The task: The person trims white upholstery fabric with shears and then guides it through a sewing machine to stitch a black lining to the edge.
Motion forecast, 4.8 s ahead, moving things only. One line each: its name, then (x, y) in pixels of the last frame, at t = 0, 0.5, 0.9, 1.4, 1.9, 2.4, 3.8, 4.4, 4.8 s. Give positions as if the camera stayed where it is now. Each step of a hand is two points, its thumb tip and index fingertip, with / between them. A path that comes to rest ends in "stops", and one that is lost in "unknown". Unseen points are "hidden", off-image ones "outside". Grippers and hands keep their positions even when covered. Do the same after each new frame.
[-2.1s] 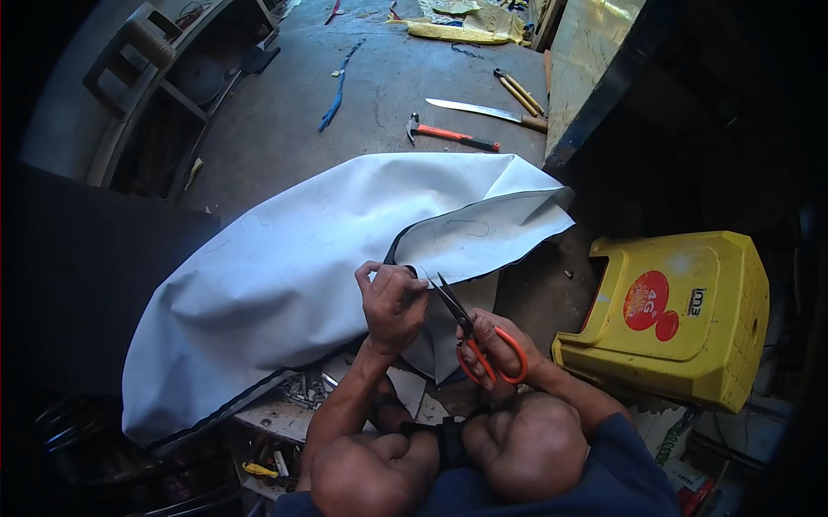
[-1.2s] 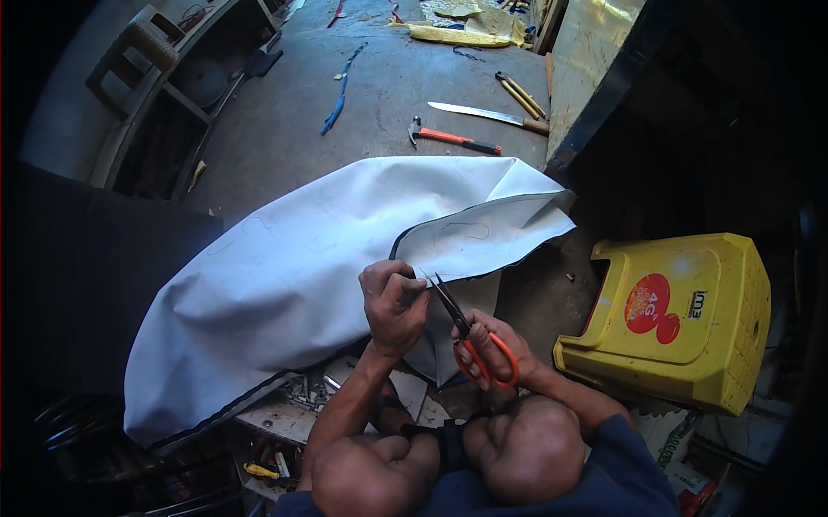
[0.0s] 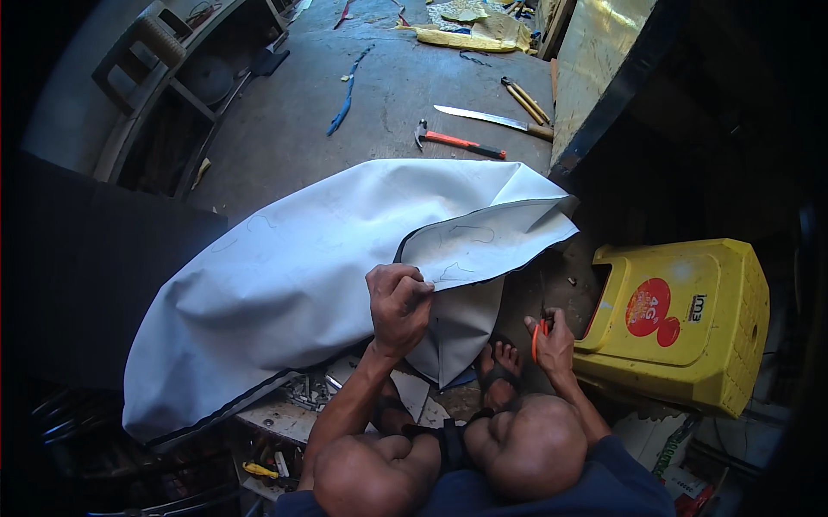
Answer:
white upholstery fabric with black lining: (333, 271) (348, 268) (340, 267) (343, 268) (341, 267) (334, 269) (330, 267) (316, 266) (324, 269)
orange-handled shears: (541, 323) (535, 361) stops
left hand: (424, 289)/(424, 290) (434, 292)/(434, 295) (433, 292)/(432, 295) (437, 294)/(438, 293) (447, 299)/(448, 302) (405, 286)/(415, 272) (423, 279)/(423, 273) (431, 275)/(431, 265) (436, 269)/(436, 267)
right hand: (530, 318)/(547, 313) (464, 280)/(459, 263) (452, 276)/(450, 259) (485, 226)/(475, 246) (493, 277)/(493, 271) (539, 249)/(545, 270) (507, 253)/(506, 255) (463, 280)/(460, 275) (450, 284)/(468, 278)

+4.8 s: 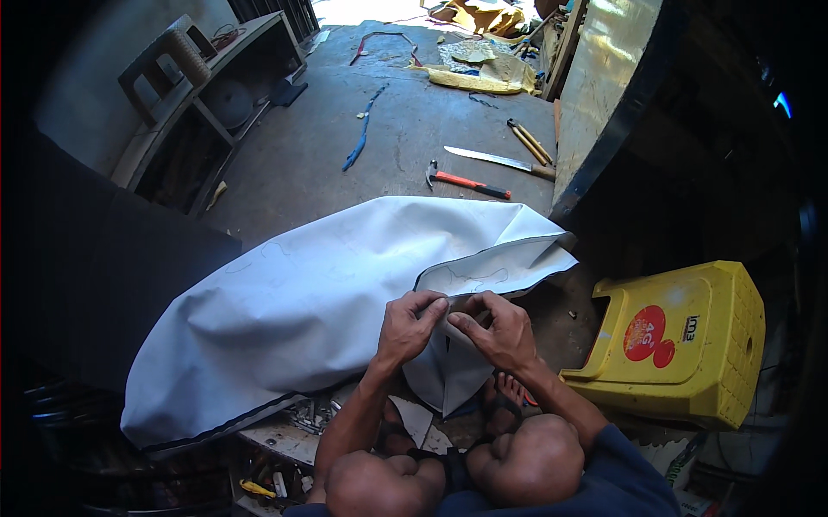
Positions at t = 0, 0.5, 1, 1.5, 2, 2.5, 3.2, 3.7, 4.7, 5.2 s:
white upholstery fabric with black lining: (336, 297) (338, 298) (332, 297) (341, 297) (346, 298) (349, 294) (355, 293) (345, 298) stops
orange-handled shears: (530, 397) (530, 397) (530, 397) (530, 397) (530, 397) (538, 363) (527, 375) (516, 358) (520, 343) (518, 306)
left hand: (441, 301)/(441, 300) (439, 301)/(438, 305) (405, 280)/(408, 290) (424, 311)/(427, 305) (445, 318)/(443, 328) (442, 321)/(445, 313) (458, 319)/(456, 296) (474, 320)/(469, 293) (483, 325)/(478, 281) (499, 330)/(478, 278)
right hand: (455, 314)/(471, 310) (465, 319)/(465, 315) (499, 300)/(499, 305) (463, 323)/(466, 309) (469, 298)/(470, 292) (537, 354)/(544, 347) (518, 394)/(523, 364) (508, 373)/(515, 363) (518, 355)/(530, 363) (533, 333)/(511, 321)

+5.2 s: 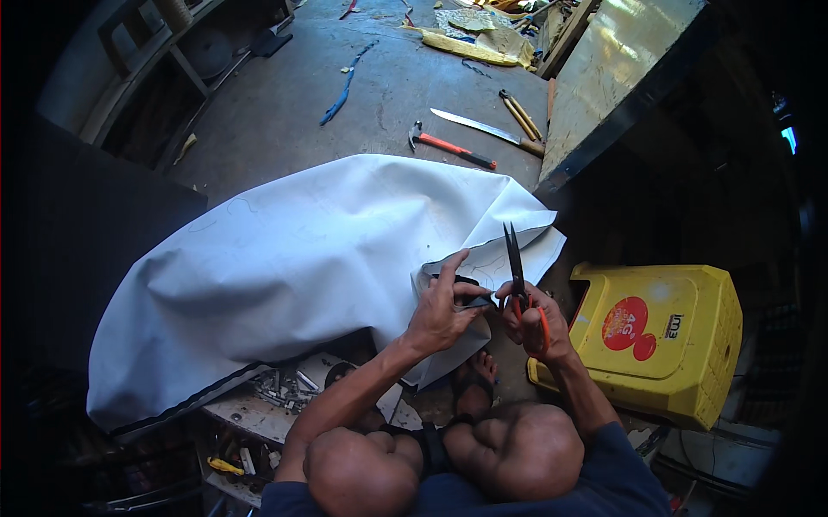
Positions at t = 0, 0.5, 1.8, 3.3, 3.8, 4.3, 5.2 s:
white upholstery fabric with black lining: (316, 262) (321, 260) (332, 258) (322, 260) stops
orange-handled shears: (520, 287) (516, 351) (530, 350) stops
left hand: (479, 306)/(460, 249) (459, 293)/(454, 280) (448, 292)/(449, 299) (426, 271)/(427, 286) (433, 275)/(431, 285) (439, 273)/(436, 279) (432, 273)/(428, 276)
right hand: (521, 314)/(495, 297) (520, 342)/(531, 330) (472, 248)/(472, 243) (467, 286)/(474, 271) (465, 289)/(458, 293) (461, 288)/(468, 292) (456, 273)/(452, 286)

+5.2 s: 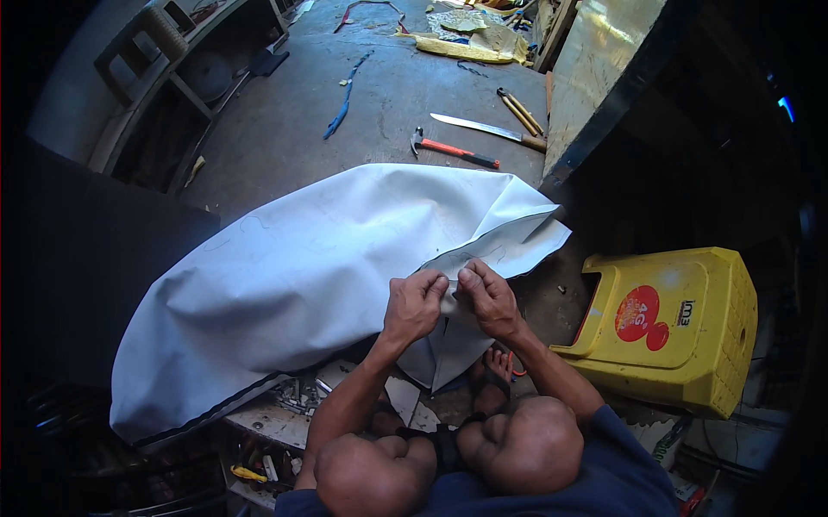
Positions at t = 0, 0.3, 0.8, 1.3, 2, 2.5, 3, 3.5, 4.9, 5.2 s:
left hand: (439, 276)/(436, 280) (440, 264)/(435, 268) (407, 250)/(404, 257) (422, 287)/(428, 280) (423, 285)/(438, 274) (419, 283)/(434, 271) (419, 284)/(434, 275) (418, 277)/(431, 270) (409, 277)/(421, 274) (407, 271)/(419, 271)
right hand: (461, 274)/(458, 287) (460, 274)/(466, 282) (480, 243)/(483, 234) (458, 220)/(483, 238) (455, 269)/(456, 260) (456, 283)/(461, 258) (474, 271)/(464, 277) (459, 285)/(462, 282) (455, 287)/(455, 290) (474, 266)/(478, 254)

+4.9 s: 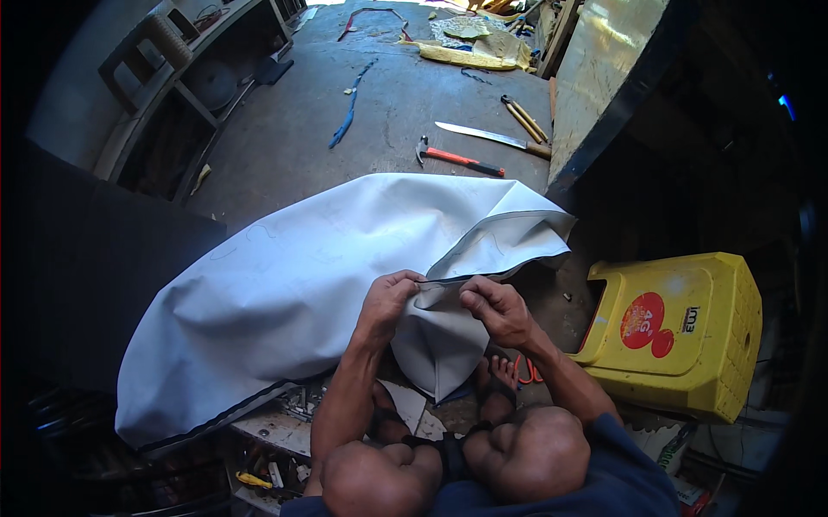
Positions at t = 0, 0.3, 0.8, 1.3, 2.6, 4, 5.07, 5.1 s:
orange-handled shears: (529, 370) (529, 370) (529, 370) (530, 315) (466, 309) (469, 286) (485, 301) (486, 301)
left hand: (417, 288)/(428, 285) (414, 282)/(426, 281) (435, 283)/(443, 259) (419, 268)/(421, 268) (415, 271)/(416, 275) (416, 270)/(421, 278) (422, 271)/(431, 280) (422, 271)/(431, 279)
right hand: (462, 298)/(462, 300) (482, 277)/(485, 265) (455, 253)/(470, 258) (526, 316)/(530, 305) (454, 312)/(439, 315) (460, 288)/(458, 283) (442, 287)/(450, 285) (442, 288)/(450, 285)

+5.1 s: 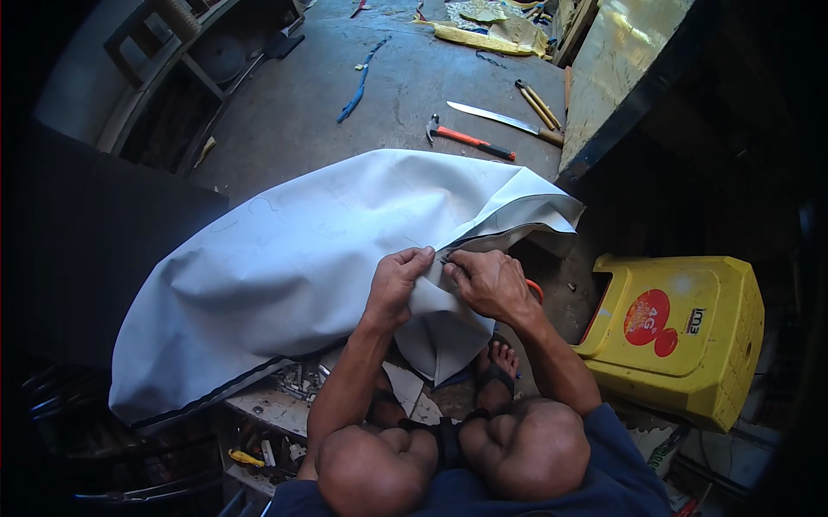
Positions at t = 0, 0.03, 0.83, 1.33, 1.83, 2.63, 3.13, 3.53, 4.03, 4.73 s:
white upholstery fabric with black lining: (330, 256) (330, 255) (332, 254) (333, 253) (335, 258) (337, 255) (343, 252) (348, 254) stops
orange-handled shears: (498, 280) (499, 280) (498, 281) (453, 262) (470, 267) hidden hidden (534, 295) (531, 327) (517, 331)
left hand: (428, 248)/(437, 258) (428, 248)/(437, 258) (428, 248)/(436, 258) (435, 252)/(446, 263) (438, 251)/(444, 267) (437, 261)/(439, 271) (426, 279)/(429, 277) (440, 311)/(449, 305) (437, 300)/(452, 283) (428, 303)/(433, 300)
right hand: (448, 266)/(456, 264) (448, 267)/(456, 265) (448, 266)/(454, 264) (451, 267)/(455, 269) (475, 274)/(479, 269) (518, 230)/(528, 218) (473, 291)/(478, 274) (516, 217)/(516, 229) (491, 272)/(487, 276) (503, 280)/(498, 284)

